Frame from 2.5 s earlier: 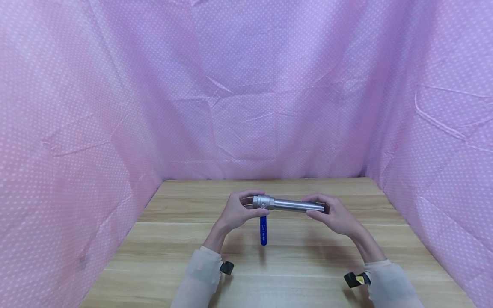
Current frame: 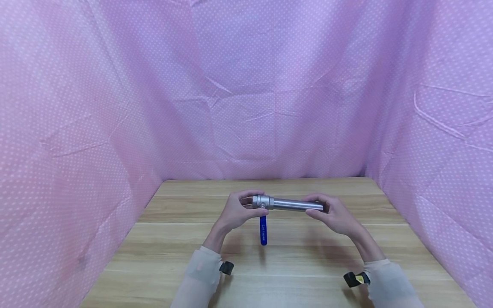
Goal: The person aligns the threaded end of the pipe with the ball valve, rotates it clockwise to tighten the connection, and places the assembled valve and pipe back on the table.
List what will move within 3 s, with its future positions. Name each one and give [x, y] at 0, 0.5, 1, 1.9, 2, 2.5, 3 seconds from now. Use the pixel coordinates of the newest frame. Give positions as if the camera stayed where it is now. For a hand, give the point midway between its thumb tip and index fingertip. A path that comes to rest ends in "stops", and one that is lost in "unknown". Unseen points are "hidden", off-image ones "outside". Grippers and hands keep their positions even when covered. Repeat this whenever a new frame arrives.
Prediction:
steel ball valve with blue handle: [263, 204] [264, 205] [264, 205] [265, 213] [265, 214] [267, 218] [267, 222]
threaded steel pipe: [298, 206] [299, 206] [298, 208] [299, 218] [299, 219] [298, 221] [298, 224]
left hand: [264, 204] [265, 206] [265, 207] [267, 217] [267, 218] [269, 221] [269, 225]
right hand: [305, 209] [305, 210] [304, 212] [303, 223] [302, 224] [303, 225] [304, 230]

